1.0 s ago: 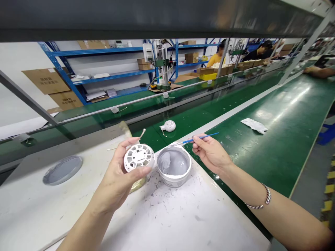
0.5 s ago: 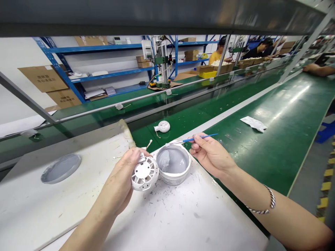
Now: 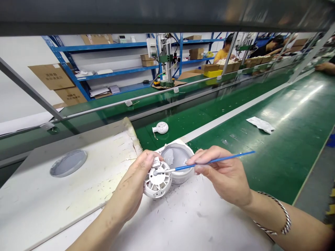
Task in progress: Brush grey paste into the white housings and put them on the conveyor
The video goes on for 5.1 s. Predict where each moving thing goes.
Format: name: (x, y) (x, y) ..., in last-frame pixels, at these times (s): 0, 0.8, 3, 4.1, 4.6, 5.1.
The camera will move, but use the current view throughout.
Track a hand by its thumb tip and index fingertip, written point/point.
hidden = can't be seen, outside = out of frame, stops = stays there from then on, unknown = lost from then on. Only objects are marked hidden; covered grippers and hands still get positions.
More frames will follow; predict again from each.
blue-handled brush: (204, 162) (227, 162) (223, 153) (202, 148) (198, 139) (198, 137)
round white housing: (158, 180) (158, 188) hidden hidden hidden hidden
round white housing: (162, 128) (162, 128) (162, 128) (120, 135) (125, 134) (143, 152)
left hand: (154, 152)/(163, 163) (153, 153)/(169, 170) (76, 145)/(69, 152) (109, 130)/(115, 129) (116, 131)/(123, 127) (158, 159)/(144, 139)
right hand: (195, 165)/(199, 164) (223, 166)/(226, 164) (201, 151)/(195, 144) (190, 153)/(190, 153) (198, 135)/(198, 137) (199, 131)/(202, 136)

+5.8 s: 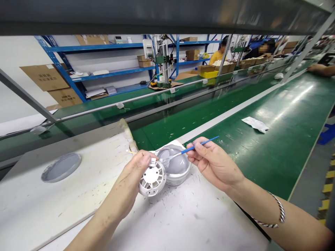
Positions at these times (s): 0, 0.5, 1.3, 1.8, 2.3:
blue-handled brush: (191, 149) (202, 192) (233, 153) (214, 199) (209, 204)
round white housing: (152, 178) (153, 180) (156, 189) (170, 193) (171, 192)
left hand: (150, 154)/(157, 162) (150, 157)/(159, 163) (149, 157)/(167, 170) (175, 192)/(174, 176) (177, 197)/(173, 170)
right hand: (194, 142)/(195, 146) (195, 193)/(185, 208) (224, 158)/(225, 156) (193, 191)/(182, 190) (212, 211)/(182, 197)

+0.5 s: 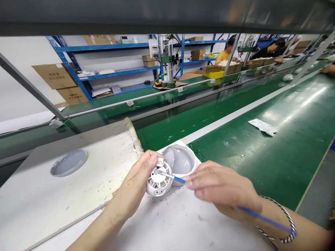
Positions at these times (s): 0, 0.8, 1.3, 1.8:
blue-handled brush: (209, 193) (244, 155) (222, 201) (217, 205)
round white housing: (159, 178) (162, 188) (176, 193) (176, 191)
left hand: (156, 156)/(164, 163) (155, 155)/(172, 170) (181, 192)/(179, 176) (183, 197)/(180, 170)
right hand: (202, 194)/(193, 208) (233, 160)/(235, 157) (200, 192)/(189, 190) (220, 213)/(189, 197)

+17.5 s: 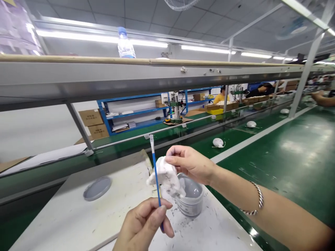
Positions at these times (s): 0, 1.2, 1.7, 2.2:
blue-handled brush: (157, 180) (164, 172) (161, 169) (157, 166)
white wiping cloth: (166, 177) hidden hidden (155, 184)
left hand: (166, 202)/(174, 208) (171, 202)/(168, 213) unknown

